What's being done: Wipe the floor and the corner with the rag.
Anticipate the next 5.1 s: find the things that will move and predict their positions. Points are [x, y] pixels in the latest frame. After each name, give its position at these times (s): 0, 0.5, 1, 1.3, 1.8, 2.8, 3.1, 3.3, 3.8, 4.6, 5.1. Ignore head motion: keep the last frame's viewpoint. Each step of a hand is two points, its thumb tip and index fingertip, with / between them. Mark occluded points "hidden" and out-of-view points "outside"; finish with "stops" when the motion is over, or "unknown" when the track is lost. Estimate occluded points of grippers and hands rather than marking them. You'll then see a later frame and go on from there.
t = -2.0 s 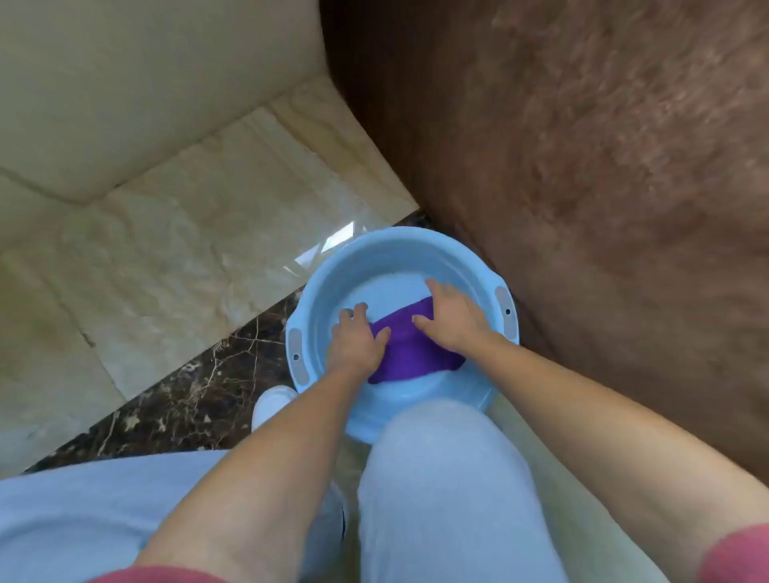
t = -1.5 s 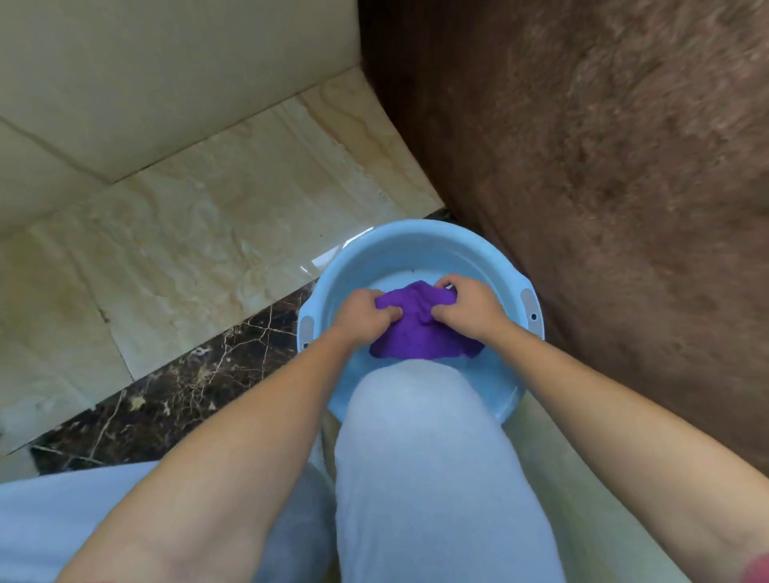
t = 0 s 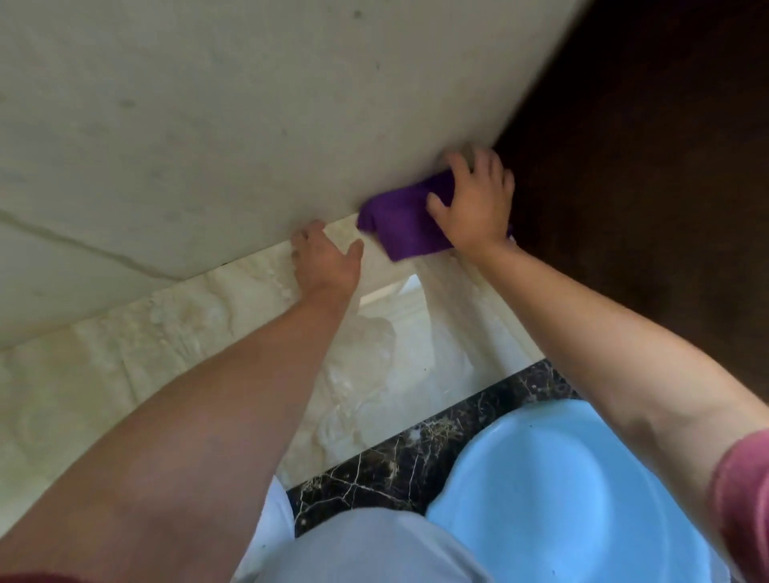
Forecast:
purple rag: [421, 219] [394, 224] [429, 211] [287, 273] [282, 278] [308, 264] [311, 263] [285, 279] [143, 335] outside [8, 441]
left hand: [360, 243]/[323, 227] [307, 348]/[250, 304] [305, 366]/[250, 310] [288, 383]/[240, 334] [155, 472]/[113, 440] [262, 284]/[263, 272] [189, 409]/[150, 382] [180, 469]/[131, 430] [137, 562]/[74, 525] outside/[60, 551] outside
right hand: [433, 203]/[450, 165] [362, 233]/[401, 206] [417, 210]/[454, 184] [272, 276]/[320, 239] [216, 291]/[284, 253] [282, 257]/[316, 227] [271, 279]/[299, 242] [237, 296]/[271, 261] [112, 365]/[136, 313] [3, 451]/outside outside

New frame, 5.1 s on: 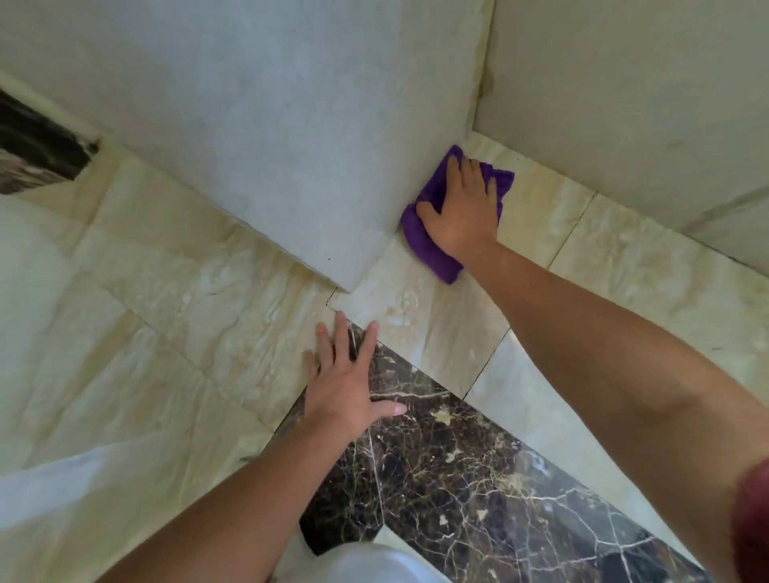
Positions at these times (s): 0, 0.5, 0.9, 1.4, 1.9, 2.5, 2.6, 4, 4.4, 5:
purple rag: [453, 212] [419, 273] [409, 274] [312, 352] [280, 288] [227, 256] [202, 235] [99, 169] [16, 221] [75, 199]
left hand: [408, 403]/[368, 318] [338, 420]/[309, 333] [288, 436]/[258, 361] [210, 402]/[199, 355] [201, 402]/[178, 323] [123, 352]/[87, 283] [126, 351]/[90, 283] [134, 348]/[87, 281] [133, 343]/[87, 278] [130, 342]/[85, 276]
right hand: [422, 201]/[457, 160] [383, 310]/[407, 244] [364, 303]/[392, 251] [296, 356]/[316, 321] [244, 312]/[257, 272] [210, 286]/[227, 247] [185, 266]/[202, 228] [88, 196]/[99, 162] [9, 242]/[2, 211] [70, 219]/[81, 191]

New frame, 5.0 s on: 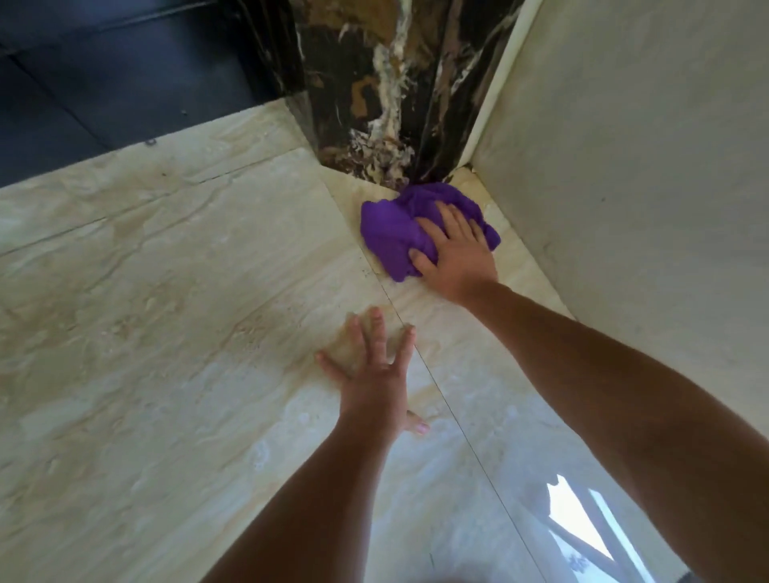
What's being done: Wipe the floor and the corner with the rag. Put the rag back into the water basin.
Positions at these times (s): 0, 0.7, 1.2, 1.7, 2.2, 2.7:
purple rag: [424, 228] [483, 261] [621, 467] outside outside hidden
left hand: [430, 428]/[409, 323] [428, 431]/[410, 326] [428, 433]/[398, 354] outside outside unknown
right hand: [415, 249]/[424, 219] [464, 278]/[479, 248] [603, 492]/[620, 446] outside outside unknown

